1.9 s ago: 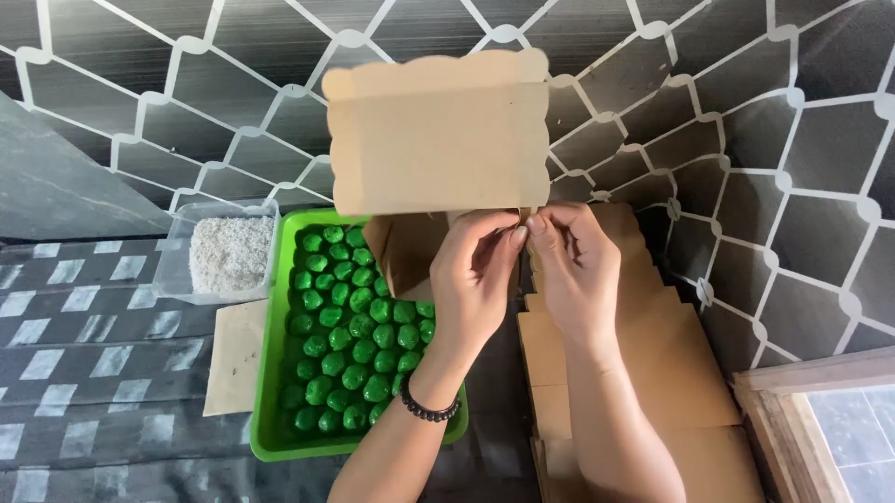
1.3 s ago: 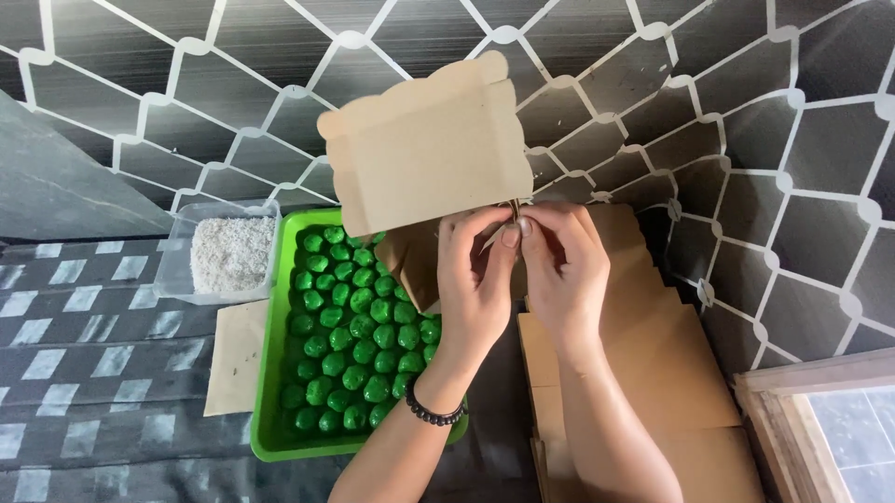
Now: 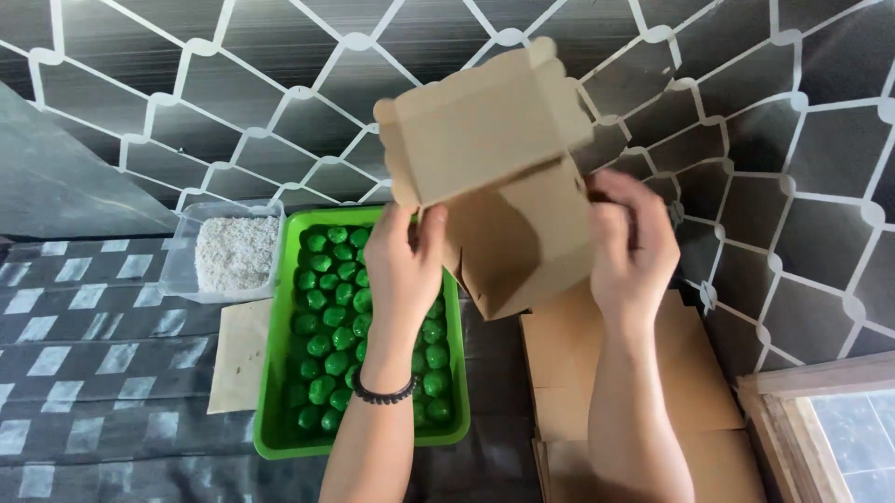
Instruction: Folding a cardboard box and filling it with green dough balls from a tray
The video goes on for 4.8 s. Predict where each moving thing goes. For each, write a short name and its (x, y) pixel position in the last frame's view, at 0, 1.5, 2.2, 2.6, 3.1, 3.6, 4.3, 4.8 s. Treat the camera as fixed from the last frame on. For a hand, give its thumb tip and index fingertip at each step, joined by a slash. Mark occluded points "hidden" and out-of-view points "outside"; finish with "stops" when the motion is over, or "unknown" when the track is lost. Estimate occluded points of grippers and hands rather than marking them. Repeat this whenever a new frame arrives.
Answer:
brown cardboard box: (492, 184) (436, 226) (445, 225) (461, 235) (497, 198) (479, 196) (458, 204) (479, 195)
left hand: (440, 210)/(429, 203) (506, 253)/(481, 247) (574, 326)/(538, 233) (544, 294)/(550, 253) (499, 278)/(509, 282) (516, 264)/(514, 280) (500, 250)/(491, 271) (506, 251)/(495, 268)
right hand: (608, 194)/(608, 179) (518, 269)/(538, 202) (569, 233)/(543, 264) (570, 220)/(563, 241) (604, 214)/(599, 227) (595, 211)/(587, 228) (581, 217)/(571, 227) (562, 231)/(554, 208)

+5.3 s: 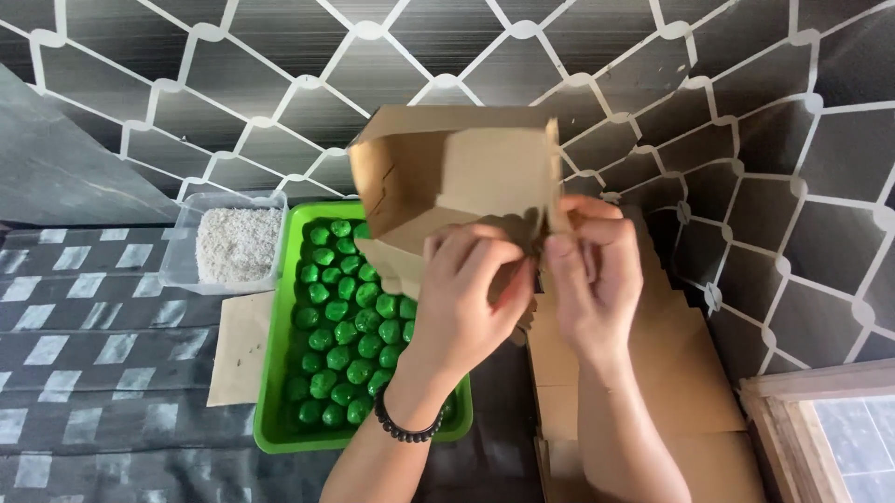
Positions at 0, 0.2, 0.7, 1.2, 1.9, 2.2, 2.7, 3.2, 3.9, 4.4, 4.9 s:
brown cardboard box: (454, 198) (436, 212) (440, 212) (457, 201) (443, 211) (441, 208) (452, 212) (455, 207) (442, 202) (449, 201) (431, 214)
left hand: (528, 254)/(516, 261) (513, 247)/(505, 250) (541, 260)/(520, 239) (518, 256)/(505, 269) (510, 238)/(502, 231) (506, 234)/(497, 232) (515, 245)/(507, 240) (510, 236)/(504, 235) (507, 233)/(499, 232) (504, 233)/(503, 218) (495, 236)/(499, 222)
right hand: (563, 236)/(572, 249) (530, 240)/(546, 253) (551, 231)/(553, 243) (575, 218)/(567, 239) (536, 229)/(530, 238) (534, 229)/(529, 228) (532, 226)/(530, 226) (533, 220)/(530, 222) (528, 238)/(525, 234) (533, 227)/(530, 225) (526, 241)/(524, 239)

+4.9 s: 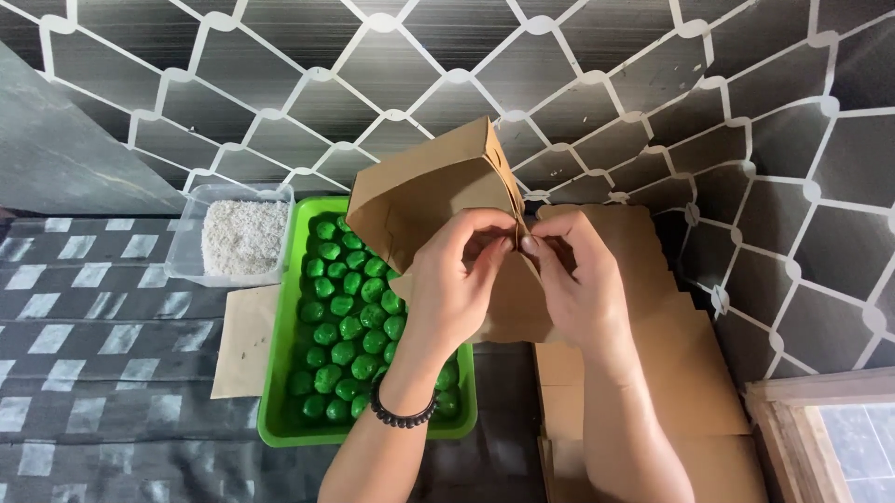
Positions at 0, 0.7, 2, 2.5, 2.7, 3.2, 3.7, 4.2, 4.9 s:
brown cardboard box: (441, 210) (481, 187) (473, 167) (513, 171) (506, 165) (547, 188) (575, 253) (529, 258) (480, 214)
left hand: (506, 234)/(511, 220) (528, 237)/(522, 223) (484, 213)/(485, 225) (517, 234)/(512, 246) (521, 228)/(511, 236) (518, 253)/(528, 268) (451, 274)/(484, 273) (444, 242)/(464, 246) (534, 243)/(515, 242)
right hand: (536, 239)/(534, 237) (556, 228)/(558, 226) (513, 243)/(496, 241) (562, 234)/(583, 179) (554, 226)/(587, 191) (693, 220)/(636, 191) (743, 195)/(651, 161) (602, 204)/(617, 177) (526, 255)/(535, 194)

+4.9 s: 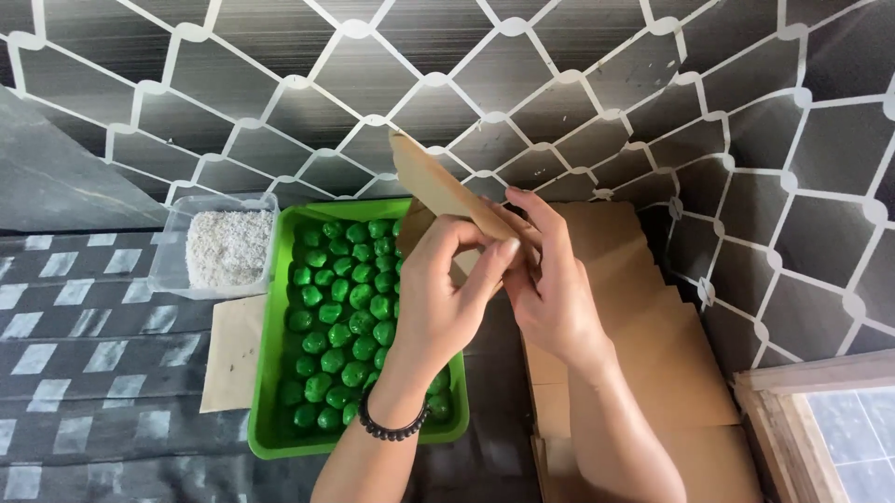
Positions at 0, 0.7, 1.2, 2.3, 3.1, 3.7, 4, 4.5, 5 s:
brown cardboard box: (459, 217) (495, 265) (487, 243) (480, 249) (505, 295) (479, 248) (488, 249) (494, 249) (485, 243)
left hand: (513, 244)/(494, 243) (512, 241)/(507, 232) (496, 236)/(496, 224) (513, 239)/(512, 233) (514, 230)/(512, 231) (506, 230)/(504, 225) (516, 241)/(516, 237) (521, 245)/(518, 242) (526, 244)/(518, 228)
right hand: (507, 256)/(513, 195) (541, 239)/(567, 246) (521, 249)/(535, 242) (567, 228)/(556, 235) (539, 211)/(536, 217) (543, 229)/(537, 235) (555, 231)/(549, 239) (552, 233)/(547, 242) (559, 232)/(553, 237)

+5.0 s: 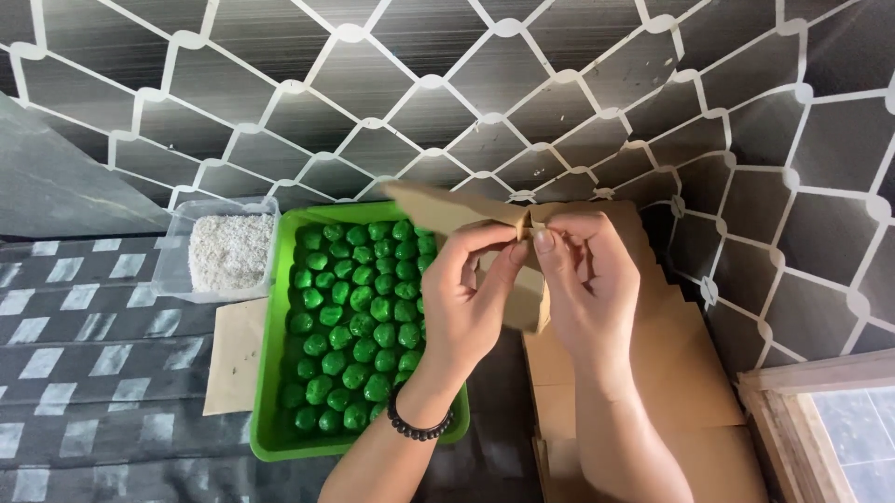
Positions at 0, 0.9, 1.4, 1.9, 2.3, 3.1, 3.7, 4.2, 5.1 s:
brown cardboard box: (482, 245) (456, 238) (433, 251) (421, 249) (450, 223) (473, 283) (442, 283) (449, 283) (426, 273)
left hand: (524, 246)/(515, 230) (522, 237)/(520, 226) (516, 233)/(518, 225) (509, 234)/(518, 226) (524, 240)/(537, 213) (510, 242)/(520, 238) (504, 241)/(509, 237) (498, 241)/(507, 240) (506, 238)/(515, 222)
right hand: (557, 233)/(551, 238) (548, 229)/(543, 235) (549, 234)/(542, 238) (540, 236)/(536, 239) (541, 226)/(553, 226) (539, 240)/(534, 232) (537, 239)/(527, 230) (541, 236)/(531, 229) (534, 231)/(523, 237)

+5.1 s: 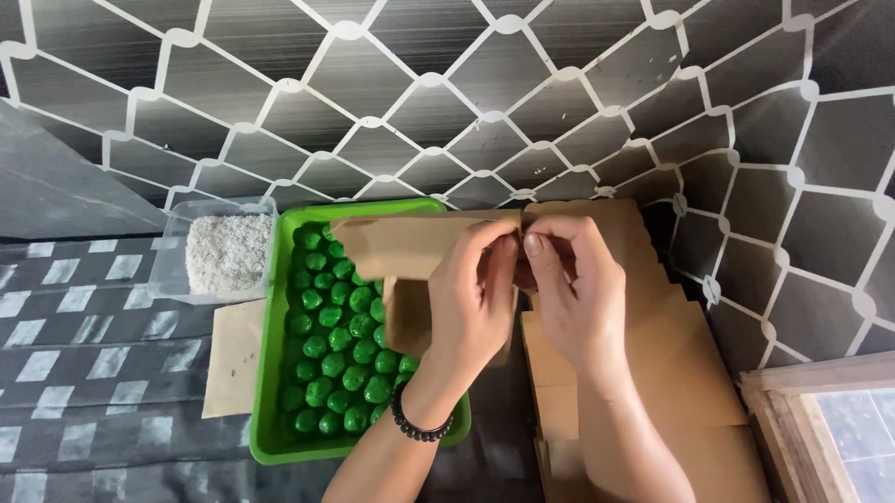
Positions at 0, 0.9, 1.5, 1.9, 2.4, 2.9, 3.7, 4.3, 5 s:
brown cardboard box: (427, 277) (506, 273) (506, 214) (530, 249) (538, 254) (487, 216) (511, 268) (518, 276) (458, 261)
left hand: (508, 240)/(517, 224) (447, 247)/(409, 188) (475, 233)/(436, 181) (538, 308)/(529, 200) (491, 266)/(480, 271) (490, 294)/(490, 290) (590, 315)/(572, 318) (594, 317)/(590, 339) (520, 304)/(513, 316)
right hand: (536, 233)/(525, 239) (614, 203)/(626, 199) (491, 270)/(515, 220) (545, 258)/(535, 213) (550, 263)/(547, 229) (536, 254)/(506, 242) (599, 285)/(591, 278) (616, 279)/(605, 294) (545, 296)/(540, 306)

